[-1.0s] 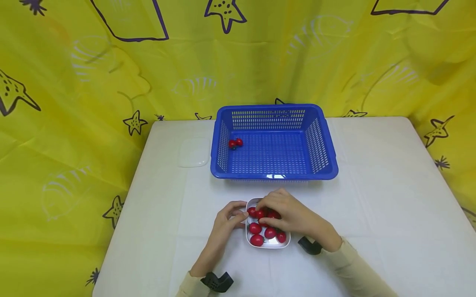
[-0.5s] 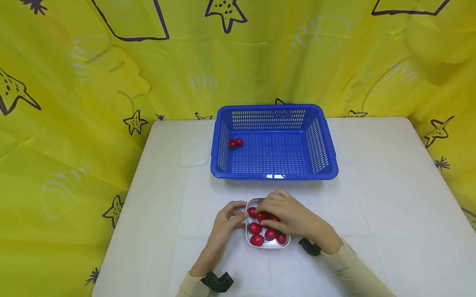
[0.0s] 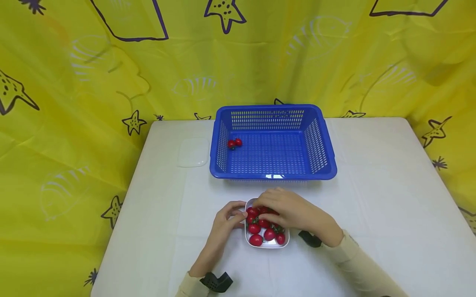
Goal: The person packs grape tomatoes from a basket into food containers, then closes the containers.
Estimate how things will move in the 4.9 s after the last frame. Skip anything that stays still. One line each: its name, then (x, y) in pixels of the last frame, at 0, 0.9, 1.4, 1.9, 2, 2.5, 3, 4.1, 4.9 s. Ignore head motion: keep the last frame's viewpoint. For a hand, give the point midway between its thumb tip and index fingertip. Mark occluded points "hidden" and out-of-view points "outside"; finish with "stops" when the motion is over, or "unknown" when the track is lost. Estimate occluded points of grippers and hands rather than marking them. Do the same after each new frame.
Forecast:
red grape tomato: (238, 142) (238, 142) (238, 142) (238, 142) (238, 142) (238, 141) (240, 139) (249, 141) (262, 159)
right hand: (259, 215) (253, 157) (243, 137) (240, 136) (240, 136) (238, 142) (240, 144) (249, 143) (263, 165)

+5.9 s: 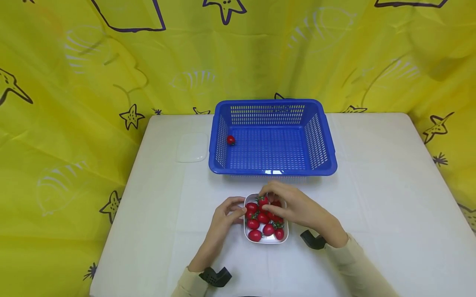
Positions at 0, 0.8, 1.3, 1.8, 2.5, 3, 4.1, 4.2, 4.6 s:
red grape tomato: (263, 201) (262, 212) stops
right hand: (266, 205) (263, 216) (259, 209) (255, 187) (239, 154) (235, 144) (231, 144) stops

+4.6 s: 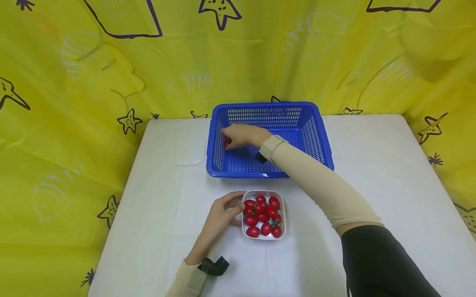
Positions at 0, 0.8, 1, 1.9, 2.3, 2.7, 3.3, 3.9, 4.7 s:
red grape tomato: (228, 142) (244, 155) (249, 163) (255, 197) (258, 205) (258, 207) stops
left hand: (248, 201) (249, 201) (248, 201) (249, 202) (249, 202) (249, 202) (233, 193) (211, 180) (187, 167)
right hand: (228, 145) (244, 161) (249, 167) (258, 201) (261, 209) (260, 213) (258, 212) (244, 201) (199, 169)

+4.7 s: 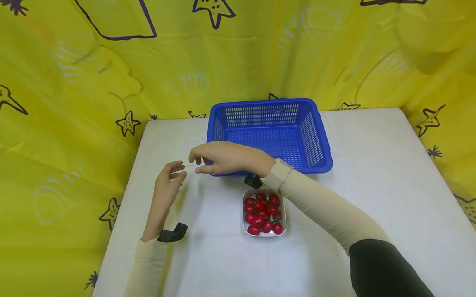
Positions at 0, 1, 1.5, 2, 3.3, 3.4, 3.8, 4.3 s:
clear plastic lid: (187, 152) (187, 152) (187, 152) (188, 152) (183, 152) (182, 150) (178, 136) (185, 123)
left hand: (186, 167) (170, 156) (174, 158) (177, 158) (172, 160) (170, 157) (164, 145) (170, 132)
right hand: (197, 168) (184, 145) (191, 149) (205, 157) (185, 148) (184, 146) (187, 123) (205, 106)

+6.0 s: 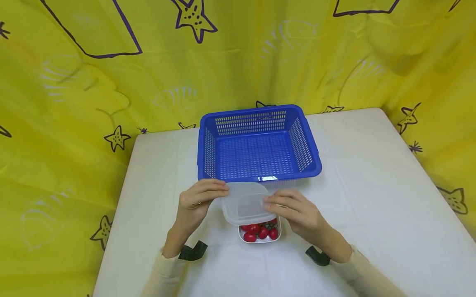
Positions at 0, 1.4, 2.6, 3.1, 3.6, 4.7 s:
clear plastic lid: (248, 204) (259, 220) stops
left hand: (225, 194) (244, 203) (249, 191) (254, 190) (252, 190) (252, 205)
right hand: (276, 209) (277, 201) (269, 194) (265, 193) (264, 192) (269, 199)

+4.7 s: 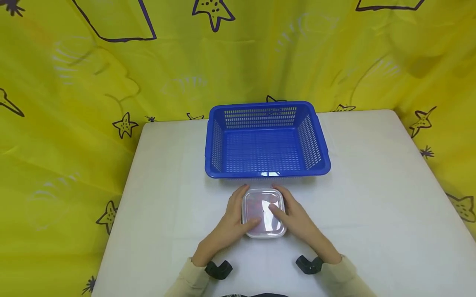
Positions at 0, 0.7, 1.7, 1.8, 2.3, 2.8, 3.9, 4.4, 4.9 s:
clear plastic lid: (264, 212) (266, 215) (265, 215) (265, 215) (264, 216) (263, 215) (315, 207) (343, 204) (354, 178)
square plastic food container: (264, 215) (264, 215) (265, 217) (265, 217) (264, 218) (263, 217) (315, 209) (343, 206) (353, 181)
left hand: (257, 201) (260, 211) (261, 216) (262, 216) (259, 214) (257, 215) (305, 208) (334, 202) (347, 184)
right hand: (275, 196) (280, 212) (275, 215) (276, 215) (276, 214) (276, 211) (329, 196) (361, 193) (372, 170)

